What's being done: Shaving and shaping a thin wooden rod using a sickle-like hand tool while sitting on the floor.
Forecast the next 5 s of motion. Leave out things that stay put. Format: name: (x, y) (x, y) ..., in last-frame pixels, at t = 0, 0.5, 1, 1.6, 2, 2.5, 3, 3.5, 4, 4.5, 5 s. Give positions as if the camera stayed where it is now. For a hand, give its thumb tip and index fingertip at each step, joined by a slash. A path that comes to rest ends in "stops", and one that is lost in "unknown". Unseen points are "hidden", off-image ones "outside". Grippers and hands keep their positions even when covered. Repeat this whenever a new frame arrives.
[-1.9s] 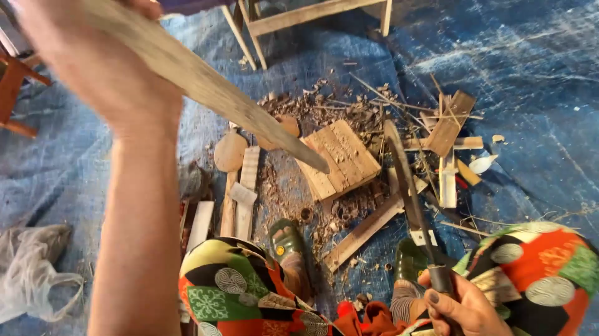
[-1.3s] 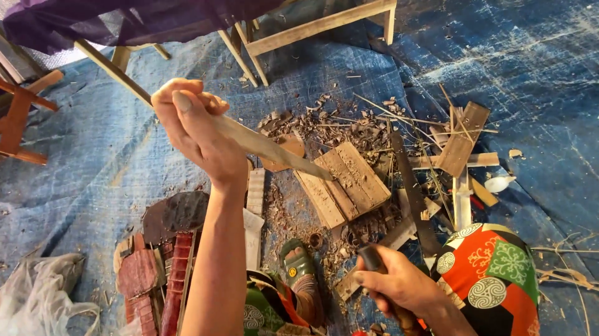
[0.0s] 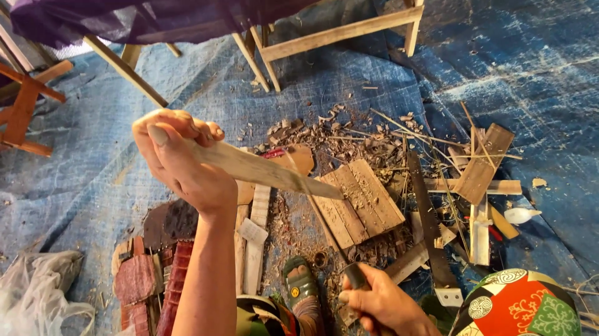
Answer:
pale tapered wooden plank: (257, 170) (255, 169) (248, 170) (257, 171) (255, 170) (256, 177) (249, 178) (249, 183) (249, 192) (259, 191) (257, 173)
sickle-like hand tool: (328, 231) (339, 224) (329, 231) (344, 235) (332, 224) (345, 228) (328, 232) (339, 231) (358, 227) (326, 238) (379, 217)
left hand: (152, 128)/(179, 129) (155, 132)/(176, 132) (135, 129)/(152, 130) (154, 131)/(167, 131) (154, 128)/(164, 131) (173, 136)/(177, 138) (157, 137)/(166, 144) (170, 145)/(176, 146) (181, 155)/(199, 155) (178, 145)/(190, 145) (203, 138)/(203, 86)
right hand: (342, 298)/(346, 290) (347, 287)/(349, 281) (337, 288)/(344, 285) (347, 286)/(353, 285) (344, 284)/(350, 284) (357, 280)/(360, 280) (342, 296)/(346, 294) (351, 286)/(354, 286) (369, 278)/(371, 283) (349, 314)/(351, 308) (399, 278)/(387, 284)

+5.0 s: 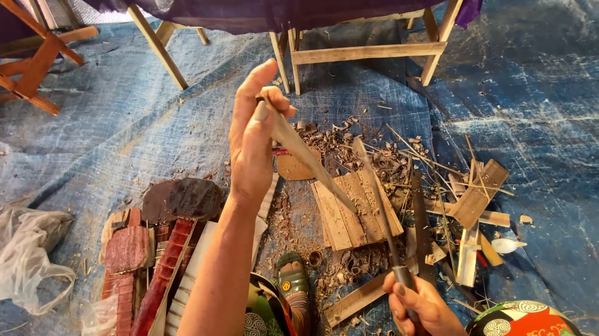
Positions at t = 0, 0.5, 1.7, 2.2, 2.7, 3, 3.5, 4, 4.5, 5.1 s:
sickle-like hand tool: (386, 224) (374, 240) (350, 230) (343, 230) (339, 229) (355, 229) (351, 232) (360, 233) (342, 232) (355, 229)
left hand: (266, 112)/(273, 66) (290, 116)/(271, 102) (278, 117)/(261, 111) (276, 114)/(257, 109) (273, 115)/(256, 110) (280, 117)/(262, 111) (276, 118)/(259, 113) (275, 117)/(258, 110) (273, 116)/(256, 110) (258, 116)/(243, 111)
right hand: (398, 284)/(384, 289) (383, 297)/(377, 298) (361, 299)/(358, 302) (358, 318)/(354, 310) (358, 324)/(356, 316) (365, 294)/(363, 295) (362, 306)/(356, 305) (367, 291)/(367, 295) (357, 313)/(355, 310) (360, 282)/(363, 287)

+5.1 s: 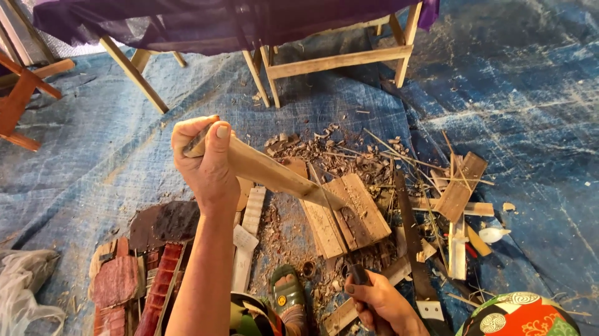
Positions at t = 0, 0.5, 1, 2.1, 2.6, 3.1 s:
right hand: (347, 284)/(351, 289) (351, 287)/(352, 291) (347, 292)/(350, 295) (343, 297)/(343, 297) (349, 287)/(352, 292) (345, 287)/(349, 292)

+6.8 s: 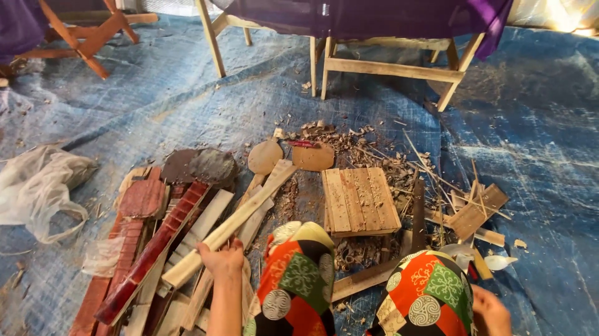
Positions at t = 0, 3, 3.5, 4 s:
pale tapered wooden plank: (230, 224) (241, 237) stops
long tan wooden plank: (204, 285) (204, 285) (204, 285) (218, 238)

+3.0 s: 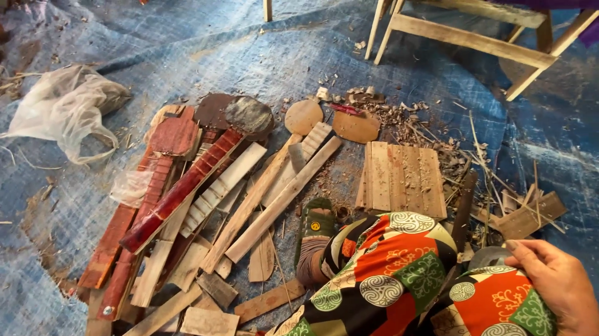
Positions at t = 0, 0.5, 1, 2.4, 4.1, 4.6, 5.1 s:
long tan wooden plank: (251, 203) (251, 203) (265, 189) (302, 187) stops
short pale wooden slat: (165, 311) (165, 311) (165, 311) (165, 311) (162, 309) (170, 313) (221, 253)
short brown wooden slat: (270, 301) (270, 301) (270, 301) (270, 301) (270, 301) (270, 301) (300, 275)

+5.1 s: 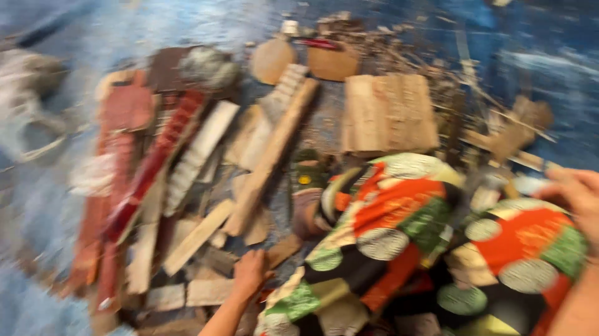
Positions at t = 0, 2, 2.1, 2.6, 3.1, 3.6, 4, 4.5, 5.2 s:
sickle-like hand tool: (487, 182) (487, 182) (487, 182) (487, 182) (487, 182) (487, 182) (446, 242) hidden hidden
short brown wooden slat: (279, 252) (232, 296) (232, 296) (232, 296) hidden hidden hidden hidden hidden
thin wooden rod: hidden (248, 241) (241, 234) (207, 267) (224, 184) outside (352, 50) outside outside
left hand: (271, 275)/(262, 258) (256, 258)/(250, 261) (246, 261)/(241, 264) (199, 304)/(194, 306) unknown

